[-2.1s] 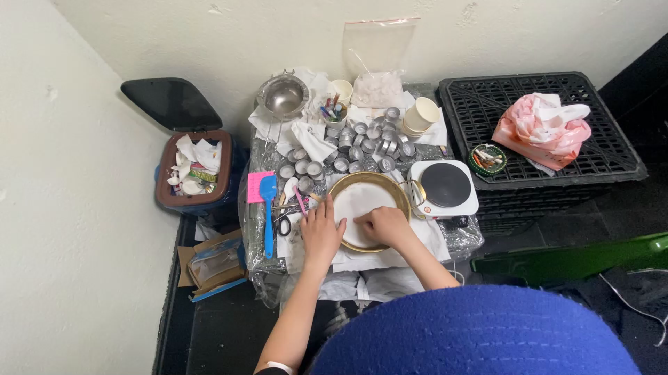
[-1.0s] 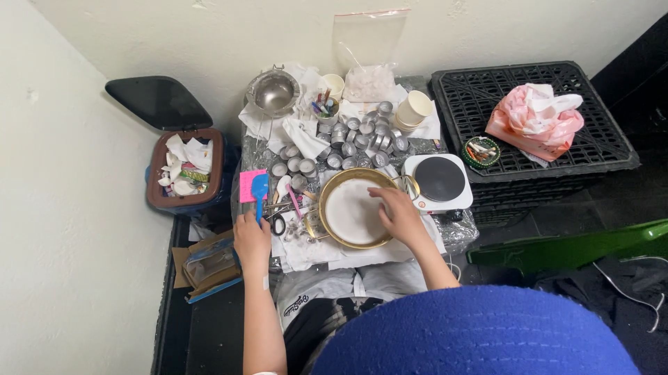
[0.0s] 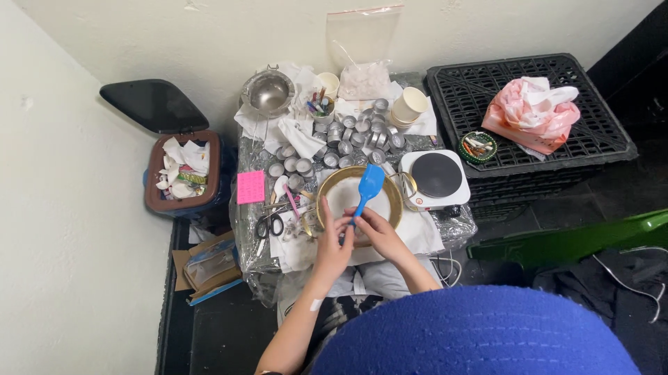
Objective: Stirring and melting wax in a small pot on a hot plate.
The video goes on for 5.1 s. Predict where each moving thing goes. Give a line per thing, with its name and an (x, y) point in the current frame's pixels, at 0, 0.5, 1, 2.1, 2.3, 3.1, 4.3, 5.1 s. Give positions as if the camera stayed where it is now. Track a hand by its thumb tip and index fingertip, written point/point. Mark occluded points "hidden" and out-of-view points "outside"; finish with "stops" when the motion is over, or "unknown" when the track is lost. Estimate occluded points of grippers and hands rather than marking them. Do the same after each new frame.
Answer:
blue silicone spatula: (364, 200) (379, 207) (357, 199) (372, 192) (368, 195) (379, 195) (365, 207) (371, 201)
left hand: (351, 229)/(327, 200) (327, 214)/(312, 198) (327, 218)/(315, 203) (326, 218)/(317, 203) (327, 217)/(318, 202) (328, 219)/(317, 204) (334, 227)/(314, 212) (345, 242)/(318, 223)
right hand: (357, 220)/(347, 212) (389, 222)/(389, 205) (373, 211)/(368, 201) (385, 203)/(381, 196) (382, 207)/(378, 201) (393, 209)/(386, 200) (379, 223)/(377, 214) (388, 219)/(385, 207)

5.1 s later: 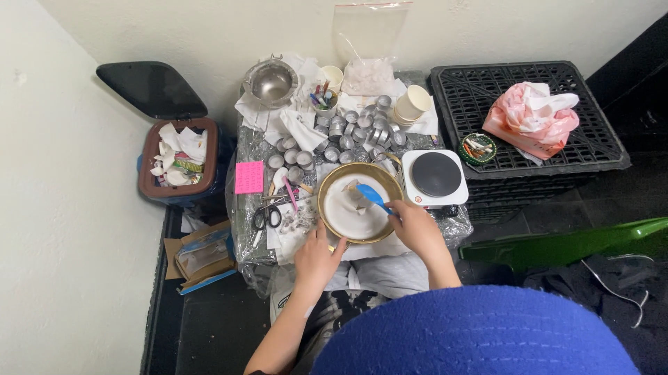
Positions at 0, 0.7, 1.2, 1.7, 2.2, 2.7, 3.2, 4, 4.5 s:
blue silicone spatula: (377, 200) (379, 186) (367, 191) (402, 207) (448, 215) (510, 228) (500, 231) (376, 227) (382, 229)
gold two-handled pot: (360, 202) (360, 203) (361, 202) (363, 201) (369, 193) (452, 167) (458, 170) stops
left hand: (344, 239)/(318, 219) (346, 240)/(319, 216) (345, 241)/(318, 217) (334, 235)/(322, 219) (338, 235)/(328, 214) (403, 189)/(407, 171) (408, 188)/(407, 184) (379, 275)/(382, 276) (380, 275)/(383, 278)
right hand: (390, 218)/(387, 206) (392, 198)/(390, 192) (380, 203)/(375, 192) (415, 219)/(404, 209) (458, 235)/(449, 219) (515, 250)/(509, 230) (505, 248)/(497, 244) (448, 220)/(472, 214) (458, 216)/(464, 222)

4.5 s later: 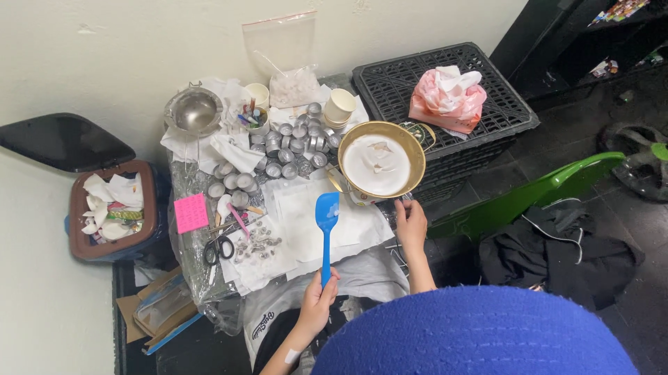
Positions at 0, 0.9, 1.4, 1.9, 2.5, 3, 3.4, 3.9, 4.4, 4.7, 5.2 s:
blue silicone spatula: (327, 233) (328, 229) (320, 216) (400, 176) (403, 156) (409, 148) (411, 174) (407, 160) (421, 181) (416, 186) (388, 184)
left hand: (335, 279)/(339, 280) (334, 275)/(339, 276) (331, 264)/(334, 266) (388, 244)/(380, 233) (332, 163)/(322, 152) (337, 173)/(327, 158) (331, 172)/(325, 157) (331, 174)/(324, 158) (330, 174)/(331, 160) stops
right hand: (396, 202)/(403, 207) (397, 204)/(402, 209) (402, 215)/(405, 208) (387, 212)/(384, 202) (426, 167)/(429, 157) (432, 143)/(428, 142) (453, 161)/(444, 168) (424, 154)/(428, 153) (451, 159)/(452, 162) (441, 172)/(445, 173) (412, 179)/(417, 178)

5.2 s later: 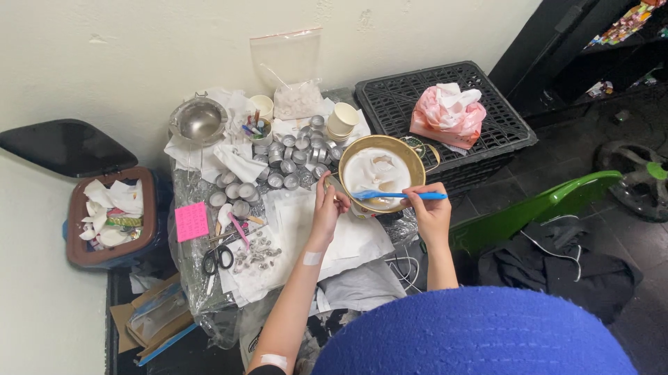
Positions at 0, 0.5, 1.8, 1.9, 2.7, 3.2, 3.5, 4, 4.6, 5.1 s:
blue silicone spatula: (388, 195) (378, 199) (357, 170) (361, 168) (389, 168) (380, 165) (372, 171) (360, 168) (361, 171) (369, 161)
right hand: (412, 191)/(417, 190) (389, 204)/(398, 207) (359, 176)/(361, 176) (362, 171)/(364, 173) (406, 170)/(406, 167) (392, 168)/(394, 166) (384, 176)/(385, 173) (361, 177)/(363, 172) (364, 188)/(361, 179) (369, 176)/(370, 169)

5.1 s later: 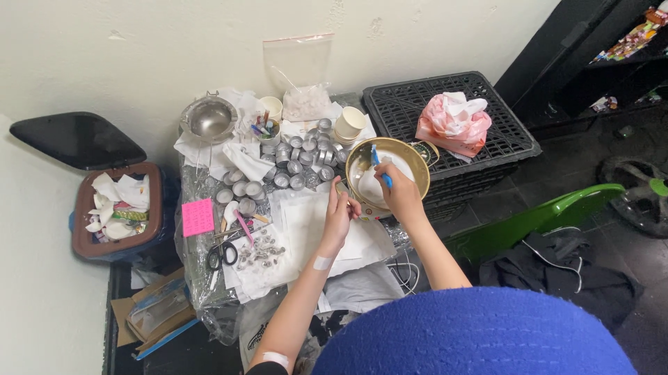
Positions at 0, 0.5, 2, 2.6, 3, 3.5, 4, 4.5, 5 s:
blue silicone spatula: (379, 165) (395, 151) (396, 144) (396, 140) (406, 149) (416, 143) (418, 147) (426, 161) (409, 196)
right hand: (378, 179)/(380, 173) (399, 149)/(407, 144) (389, 124)/(400, 120) (392, 113)/(403, 112) (396, 118)/(409, 116) (418, 118)/(427, 117) (416, 116)/(427, 115) (429, 133)/(436, 136) (423, 180)/(430, 181)

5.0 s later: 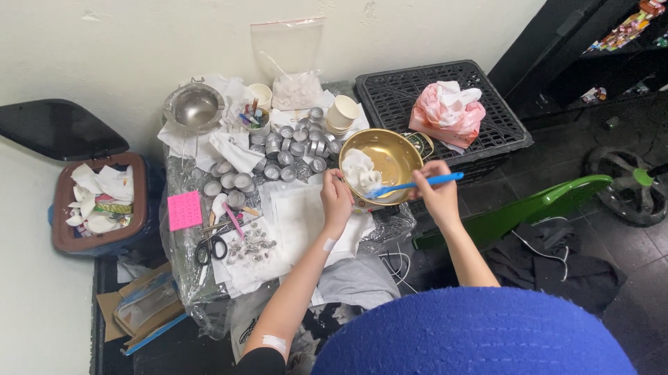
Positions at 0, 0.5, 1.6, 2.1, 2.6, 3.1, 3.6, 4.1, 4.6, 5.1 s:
blue silicone spatula: (405, 186) (378, 180) (389, 180) (376, 175) (368, 174) (395, 160) (398, 146) (381, 145) (371, 160) (420, 177)
left hand: (338, 179)/(344, 177) (338, 178)/(345, 178) (328, 171)/(331, 163) (327, 170)/(331, 161) (326, 171)/(331, 162) (325, 170)/(331, 161) (330, 169)/(334, 160) (328, 171)/(332, 162) (325, 169)/(330, 161) (327, 179)/(331, 170)
right hand: (419, 171)/(426, 171) (380, 172)/(387, 181) (403, 171)/(408, 171) (381, 173)/(390, 179) (367, 178)/(374, 176) (402, 159)/(405, 155) (411, 137)/(415, 136) (394, 132)/(392, 130) (375, 146)/(372, 143) (442, 160)/(440, 167)

